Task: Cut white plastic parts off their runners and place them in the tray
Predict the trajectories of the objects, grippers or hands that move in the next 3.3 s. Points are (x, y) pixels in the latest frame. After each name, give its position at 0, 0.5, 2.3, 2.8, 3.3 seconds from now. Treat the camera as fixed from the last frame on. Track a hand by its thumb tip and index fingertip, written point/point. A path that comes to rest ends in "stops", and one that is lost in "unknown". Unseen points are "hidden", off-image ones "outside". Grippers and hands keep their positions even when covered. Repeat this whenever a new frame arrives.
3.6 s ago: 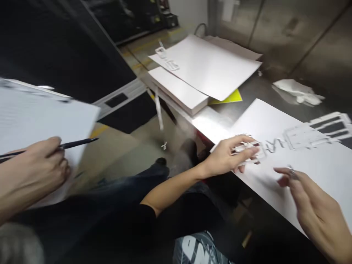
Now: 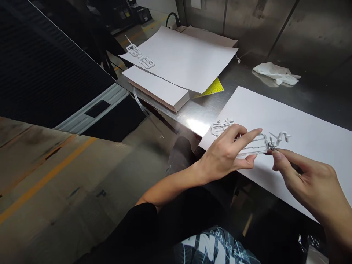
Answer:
stack of white plastic parts: (221, 128) (221, 128) hidden hidden (211, 112)

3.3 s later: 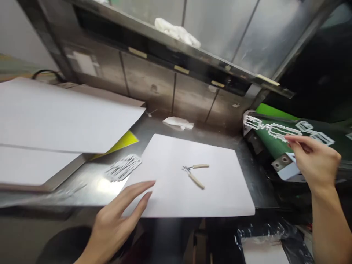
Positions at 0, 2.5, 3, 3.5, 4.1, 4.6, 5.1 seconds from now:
beige-handled cutting pliers: (194, 173) (194, 173) (194, 173) (194, 173) (194, 173) (196, 173) (176, 198)
white plastic runner: (265, 127) (154, 209) (164, 207) (176, 207) (178, 191) (140, 169) (155, 182)
white plastic frame part: (253, 122) (114, 224) (126, 214) (140, 219) (145, 208) (108, 199) (113, 216)
white plastic frame part: (284, 133) (155, 212) (180, 205) (194, 200) (194, 185) (153, 151) (172, 164)
left hand: (149, 196)/(153, 181) (127, 219)/(129, 198) (108, 232)/(104, 199) (125, 207)/(116, 225) (153, 223)/(150, 193) (116, 184)/(131, 194) (130, 193)/(139, 200)

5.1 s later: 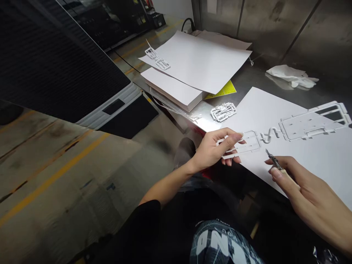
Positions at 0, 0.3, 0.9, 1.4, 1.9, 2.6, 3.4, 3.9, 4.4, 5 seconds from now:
beige-handled cutting pliers: (277, 164) (273, 161) (274, 162) (276, 158) (295, 161) (345, 90) (294, 164) (293, 163) (289, 157) (317, 162)
white plastic runner: (271, 135) (276, 144) (277, 146) (282, 145) (255, 127) (261, 115) (302, 151) (301, 152) (266, 114) (241, 87)
white plastic frame part: (242, 144) (245, 150) (247, 152) (249, 150) hidden hidden hidden hidden hidden hidden
white plastic frame part: (315, 122) (320, 136) (320, 140) (323, 139) (278, 122) (253, 118) (269, 154) (269, 155) (266, 152) hidden
left hand: (248, 133)/(242, 144) (255, 143)/(246, 149) (257, 144)/(248, 153) (260, 166)/(256, 133) (241, 130)/(238, 110) (258, 141)/(248, 100) (261, 161)/(273, 137) (266, 165)/(275, 140) (263, 160)/(271, 136) (224, 119)/(219, 99)
right hand: (269, 169)/(265, 164) (269, 169)/(261, 160) (272, 168)/(271, 179) (276, 163)/(269, 169) (276, 158)/(278, 162) (287, 99)/(306, 90) (296, 170)/(281, 170) (292, 170)/(285, 175) (289, 164)/(282, 168) (266, 124)/(262, 112)

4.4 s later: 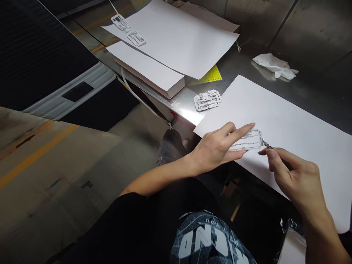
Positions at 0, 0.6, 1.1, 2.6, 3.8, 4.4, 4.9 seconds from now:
beige-handled cutting pliers: (268, 146) (286, 152) stops
stack of white plastic parts: (207, 100) (208, 96) (207, 107) hidden hidden hidden hidden
white plastic runner: (249, 102) (226, 72) (228, 62) hidden hidden hidden hidden
left hand: (244, 149)/(253, 125) (209, 107)/(203, 85) (211, 106)/(206, 98) unknown
right hand: (267, 152)/(261, 157) (249, 114)/(246, 101) (226, 77)/(226, 75) unknown

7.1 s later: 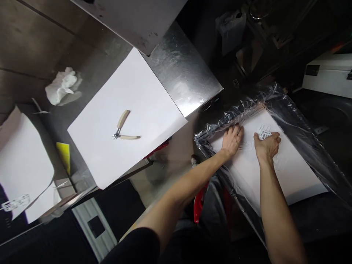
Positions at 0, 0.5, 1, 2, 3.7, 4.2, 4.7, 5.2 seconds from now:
stack of white plastic parts: (265, 133) (262, 124) (260, 127) (229, 139) (231, 133) (228, 140) (224, 147) (220, 148)
left hand: (237, 135)/(243, 129) (236, 134)/(242, 126) (208, 153)/(216, 143) (166, 121)/(171, 110) (162, 124)/(167, 109) (163, 130)/(166, 113) stops
right hand: (255, 135)/(271, 134) (251, 127)/(267, 126) (251, 126)/(264, 125) (226, 135)/(233, 136) (229, 130)/(235, 132) unknown

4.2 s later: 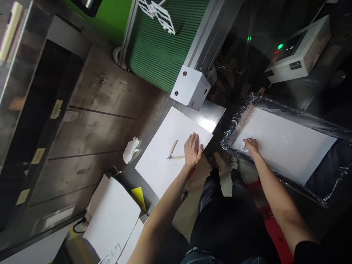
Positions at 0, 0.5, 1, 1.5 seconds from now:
stack of white plastic parts: (242, 138) (242, 144) (239, 146) (241, 143)

